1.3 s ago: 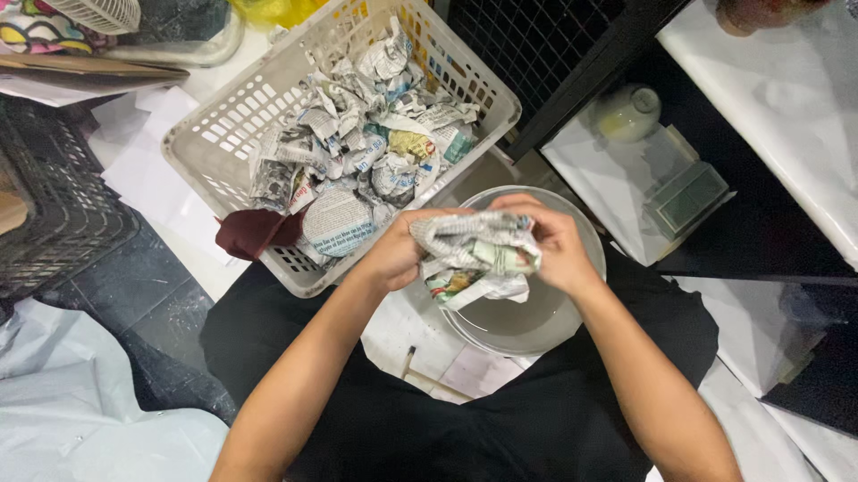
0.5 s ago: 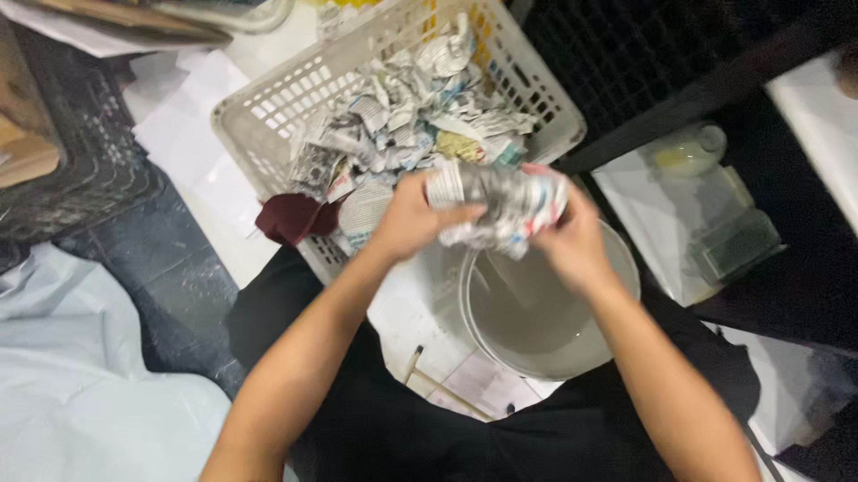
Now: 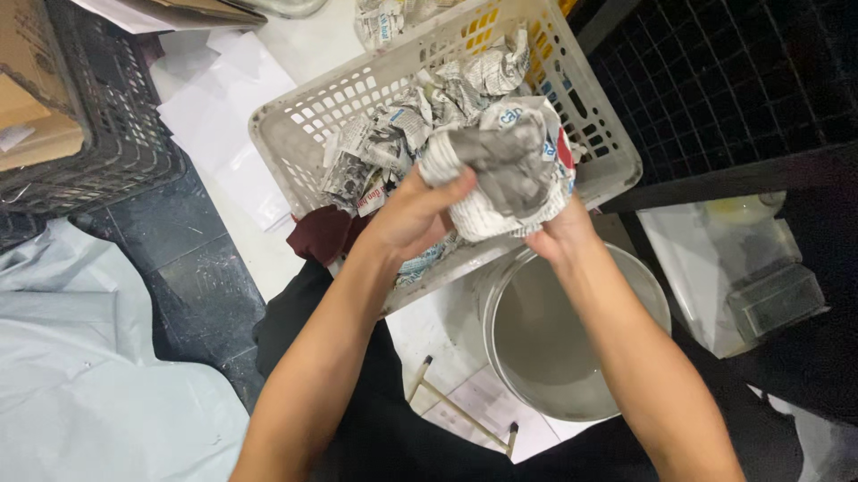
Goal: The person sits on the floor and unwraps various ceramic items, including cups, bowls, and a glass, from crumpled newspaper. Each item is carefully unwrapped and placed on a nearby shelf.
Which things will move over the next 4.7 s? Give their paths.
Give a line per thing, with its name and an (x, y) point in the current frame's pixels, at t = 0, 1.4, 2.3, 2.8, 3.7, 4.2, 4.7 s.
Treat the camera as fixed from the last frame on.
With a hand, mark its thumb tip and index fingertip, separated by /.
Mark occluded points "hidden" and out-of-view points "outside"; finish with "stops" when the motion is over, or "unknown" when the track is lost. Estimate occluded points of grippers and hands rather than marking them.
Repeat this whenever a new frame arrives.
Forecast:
crumpled grey-printed newspaper sheet: (501, 171) (468, 217) hidden hidden hidden hidden hidden
newspaper sheet with red masthead and green patch: (494, 177) (494, 177) (492, 169) (491, 180) (541, 203) (467, 184) (508, 215)
left hand: (468, 176)/(485, 146) (461, 236)/(463, 233) (481, 239)/(456, 224) (502, 180)/(476, 170) (541, 232)/(521, 167) (443, 147)/(477, 149) (454, 198)/(494, 185)
right hand: (529, 155)/(505, 146) (488, 206)/(478, 184) (500, 208)/(504, 149) (483, 233)/(488, 152) (528, 265)/(564, 182) (509, 227)/(503, 157) (538, 289)/(587, 207)

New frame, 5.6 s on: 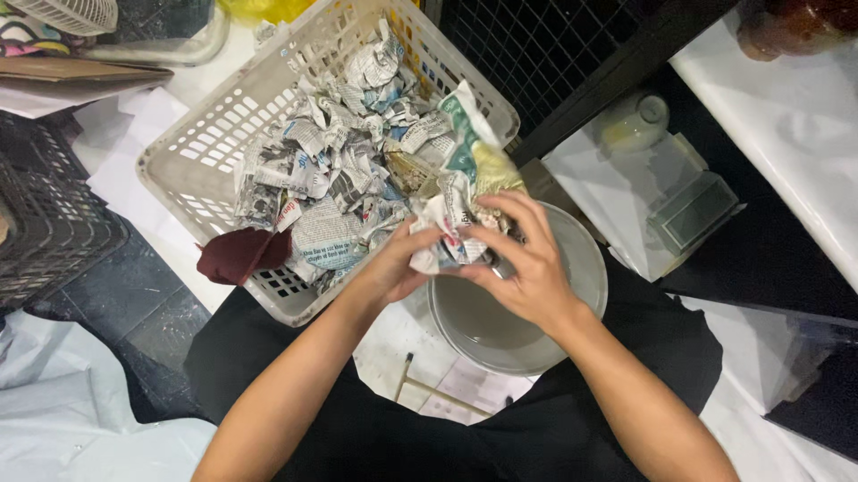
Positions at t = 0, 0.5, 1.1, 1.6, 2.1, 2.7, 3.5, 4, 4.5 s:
newspaper sheet with red masthead and green patch: (463, 208) (456, 219) (460, 221) (453, 223) (448, 271) (439, 278) (442, 274) (443, 236) (474, 237)
small white ceramic cup: hidden hidden hidden (412, 202) (445, 245) (426, 223) (434, 217) (501, 212) (605, 181)
left hand: (429, 226)/(452, 205) (413, 255)/(423, 181) (414, 248)/(422, 172) (371, 173)/(407, 166) (425, 231)/(441, 192) (389, 199)/(421, 194) (393, 183)/(431, 189) (416, 185)/(454, 192) (437, 200)/(471, 205)
right hand: (462, 273)/(467, 231) (500, 223)/(502, 205) (479, 273)/(477, 262) (470, 294)/(461, 266) (470, 256)/(485, 241) (503, 221)/(520, 197) (481, 239)/(471, 237) (553, 236)/(537, 244) (644, 223)/(625, 235)

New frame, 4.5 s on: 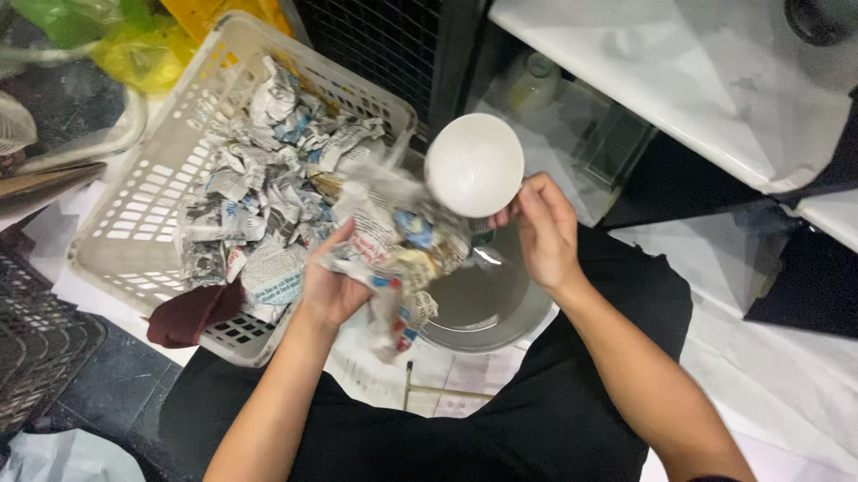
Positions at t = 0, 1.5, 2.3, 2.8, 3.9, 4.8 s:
newspaper sheet with red masthead and green patch: (395, 248) (370, 236) (414, 199) (426, 198) (372, 190) (376, 245)
small white ceramic cup: (475, 165) (489, 133) stops
left hand: (348, 223)/(384, 219) (355, 244)/(364, 226) (354, 254)/(369, 231) (348, 244)/(363, 234) (359, 252)/(310, 198) (409, 285)/(394, 262)
right hand: (529, 192)/(519, 207) (503, 154)/(529, 141) (441, 210)/(447, 180) (462, 219)/(465, 184) (440, 244)/(425, 198) (410, 260)/(428, 244)

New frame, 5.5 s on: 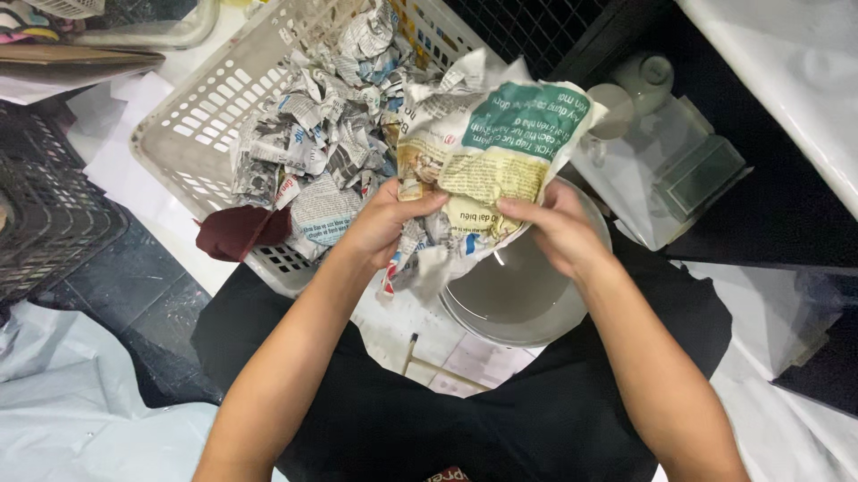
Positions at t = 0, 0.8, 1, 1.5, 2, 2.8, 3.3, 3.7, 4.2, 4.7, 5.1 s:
newspaper sheet with red masthead and green patch: (485, 167) (468, 214) (474, 234) (469, 218) (459, 227) (465, 284) (478, 238) (485, 227) (472, 211) (462, 229) (384, 146)
left hand: (442, 199)/(449, 182) (416, 209)/(424, 211) (413, 183)/(439, 172) (431, 223)/(441, 187) (434, 219)/(453, 195) (470, 264)/(481, 268) (451, 209)/(462, 192) (469, 248)/(485, 192) (467, 239)/(464, 168) (462, 232)/(441, 211) (375, 142)/(361, 128)
right hand: (505, 204)/(499, 177) (522, 220)/(521, 177) (525, 241)/(530, 232) (518, 231)/(508, 222) (498, 251)/(506, 239) (485, 293)/(464, 247) (494, 242)/(488, 224) (512, 208)/(537, 189) (472, 238)/(478, 177) (473, 234)/(471, 210) (397, 145)/(409, 112)

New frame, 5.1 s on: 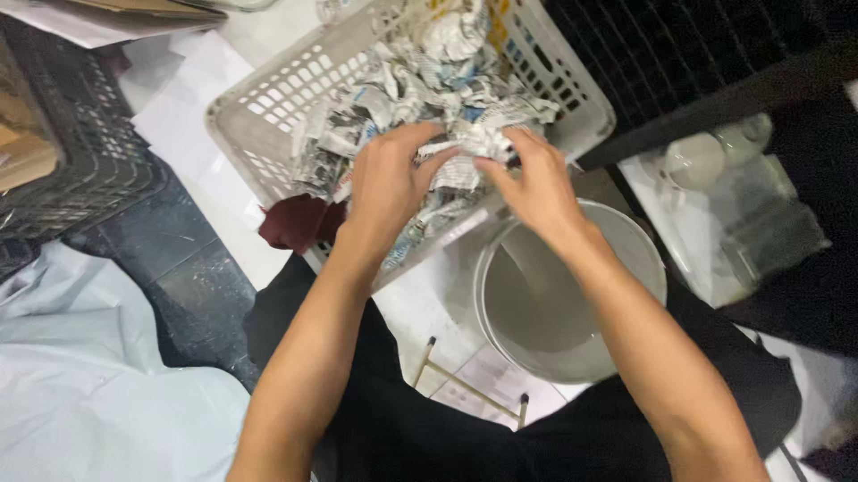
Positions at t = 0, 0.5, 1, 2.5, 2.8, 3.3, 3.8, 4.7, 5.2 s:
newspaper sheet with red masthead and green patch: (463, 158) (434, 174) (437, 184) (434, 179) (434, 175) hidden hidden hidden hidden
large newspaper sheet with red masthead and photos: (516, 118) (516, 118) (516, 118) (493, 115) (495, 108) (484, 74) (484, 116) (564, 223) (548, 239)
left hand: (458, 156)/(445, 137) (449, 216)/(433, 194) (452, 224)/(438, 189) (471, 208)/(466, 187) (487, 192)/(446, 163) (460, 117)/(442, 113) (448, 171)/(481, 144) (495, 266)/(508, 220) (481, 229)/(510, 212)
right hand: (476, 159)/(495, 127) (467, 172)/(463, 170) (467, 212)/(472, 208) (474, 124)/(515, 129) (487, 115)/(527, 95) (514, 90)/(528, 83) (549, 148)/(526, 130) (615, 213)/(607, 185) (571, 234)/(563, 220)

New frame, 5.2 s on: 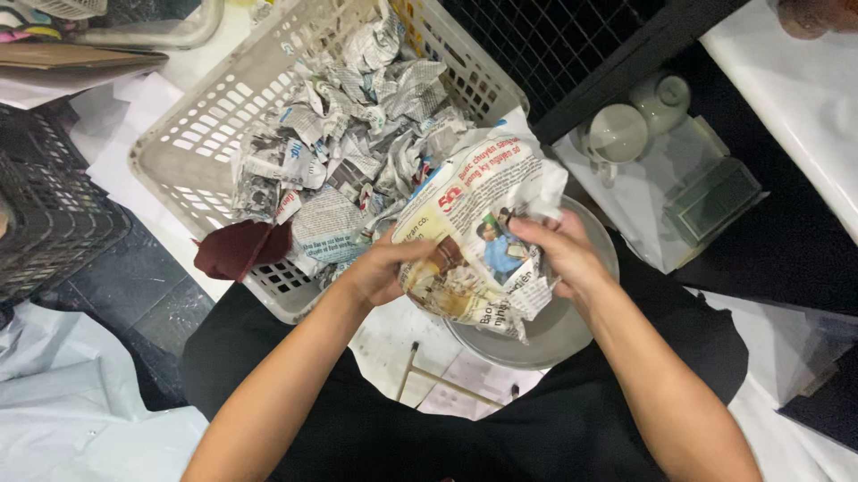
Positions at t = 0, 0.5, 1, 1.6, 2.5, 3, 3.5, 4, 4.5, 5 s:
large newspaper sheet with red masthead and photos: (483, 230) (479, 218) (471, 226) (432, 215) (485, 207) (480, 223) (442, 208) (520, 342) (491, 339) (482, 326)
white ribbed ceramic bowl: hidden hidden hidden hidden hidden hidden (568, 208) (741, 420) (751, 324) (740, 296)
left hand: (422, 230)/(454, 210) (398, 194)/(429, 184) (357, 200)/(363, 196) (171, 172)/(323, 93) (426, 272)/(397, 162) (438, 281)/(448, 193) (443, 234)/(440, 230) (507, 349)/(514, 345) (479, 352)/(484, 343) (460, 358)/(470, 338)
right hand: (514, 223)/(509, 210) (549, 211)/(534, 207) (558, 202)/(538, 194) (574, 186)/(560, 173) (541, 202)/(543, 175) (548, 186)/(520, 196) (610, 231)/(608, 195) (691, 465)/(697, 474) (699, 347)/(707, 342) (700, 306)/(709, 293)

